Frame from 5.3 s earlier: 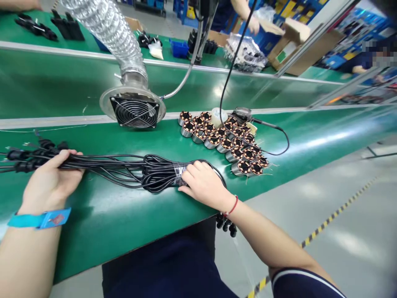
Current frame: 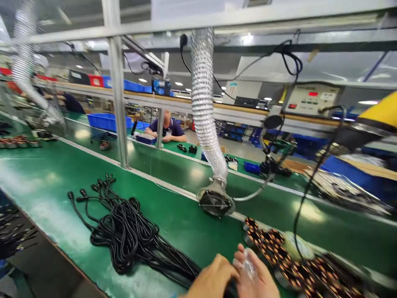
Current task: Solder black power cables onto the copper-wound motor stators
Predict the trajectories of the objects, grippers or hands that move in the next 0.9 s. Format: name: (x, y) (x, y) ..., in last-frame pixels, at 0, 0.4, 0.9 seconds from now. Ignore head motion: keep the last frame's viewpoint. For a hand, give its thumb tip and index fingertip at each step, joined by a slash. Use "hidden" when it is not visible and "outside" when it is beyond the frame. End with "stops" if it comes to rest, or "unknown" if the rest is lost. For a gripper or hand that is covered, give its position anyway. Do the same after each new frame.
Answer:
clear plastic wrap: hidden (214, 243) (176, 176)
left hand: outside/(238, 286) (214, 237)/(210, 227) unknown

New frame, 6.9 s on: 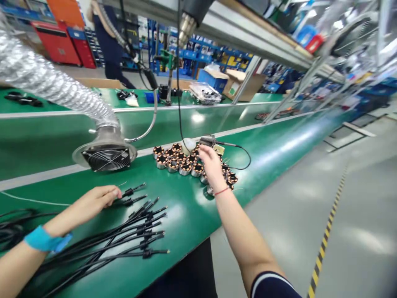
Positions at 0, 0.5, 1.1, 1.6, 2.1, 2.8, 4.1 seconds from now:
black power cable: (16, 228) (39, 217) (11, 228) outside outside stops
soldering iron: (220, 143) (210, 158) (193, 181) (171, 182) (152, 196) stops
copper-wound motor stator: hidden hidden (183, 168) (167, 179) (141, 194) stops
left hand: (120, 191)/(120, 200) (113, 185)/(115, 192) (124, 206)/(119, 213) (127, 226)/(120, 225) (121, 203)/(121, 209) (131, 191)/(129, 197) (132, 188)/(131, 199)

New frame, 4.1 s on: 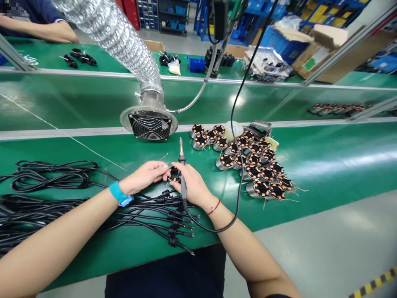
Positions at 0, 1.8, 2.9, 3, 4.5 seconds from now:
black power cable: (53, 175) (53, 175) (60, 173) (61, 173) (56, 174)
soldering iron: (183, 178) (191, 175) stops
left hand: (170, 165)/(167, 175) (142, 291)/outside (162, 180)/(161, 178) (162, 181)/(162, 179) (163, 174)/(158, 178)
right hand: (172, 182)/(172, 164) (180, 173)/(182, 158) (174, 171)/(181, 152) (174, 171)/(181, 153) (179, 169)/(183, 154)

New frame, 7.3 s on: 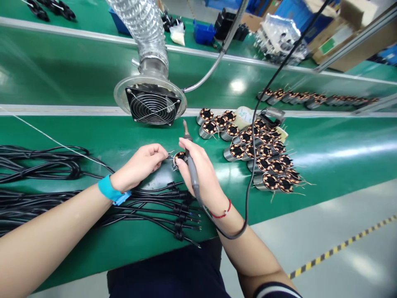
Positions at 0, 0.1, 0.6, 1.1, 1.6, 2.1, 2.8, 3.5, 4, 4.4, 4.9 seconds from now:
black power cable: (43, 164) (38, 165) (32, 166) (35, 167) (46, 165) (54, 167) (59, 167) (54, 168) (49, 167) (49, 169) (48, 171)
soldering iron: (192, 168) (187, 168) (189, 165) (193, 165) (207, 193) (211, 203) (211, 203) (195, 175) (189, 174) (186, 173) (191, 174)
left hand: (169, 155)/(166, 160) (169, 155)/(165, 159) (164, 152)/(163, 155) (168, 158)/(168, 159) (165, 163)/(162, 167) (165, 164)/(161, 167) (165, 164)/(162, 168) (164, 163)/(162, 167) (165, 164)/(162, 169) (167, 163)/(163, 168) (166, 166)/(169, 167)
right hand: (179, 161)/(177, 141) (177, 160)/(174, 141) (176, 156)/(177, 140) (175, 158)/(180, 139) (193, 187)/(195, 175) (195, 195)/(193, 186) (194, 194)/(193, 185) (180, 166)/(177, 146) (179, 169)/(178, 149) (176, 168)/(178, 148) (175, 166)/(180, 146)

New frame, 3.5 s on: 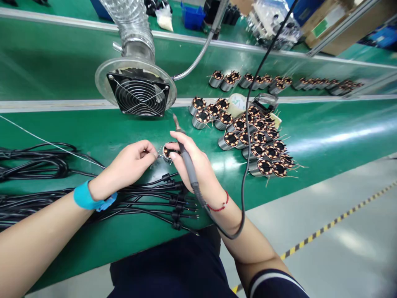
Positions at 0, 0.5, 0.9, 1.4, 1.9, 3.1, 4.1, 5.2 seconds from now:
black power cable: (34, 163) (28, 163) (27, 165) (26, 166) (23, 166) (43, 164) (56, 164) (45, 165)
soldering iron: (189, 164) (183, 163) (180, 163) (185, 164) (180, 160) (201, 195) (199, 180) (177, 165)
right hand: (173, 155)/(168, 134) (173, 159)/(170, 138) (169, 159)/(170, 138) (168, 156)/(172, 135) (167, 156)/(162, 139) (184, 188)/(186, 177) (182, 170)/(179, 148) (167, 163)/(162, 142)

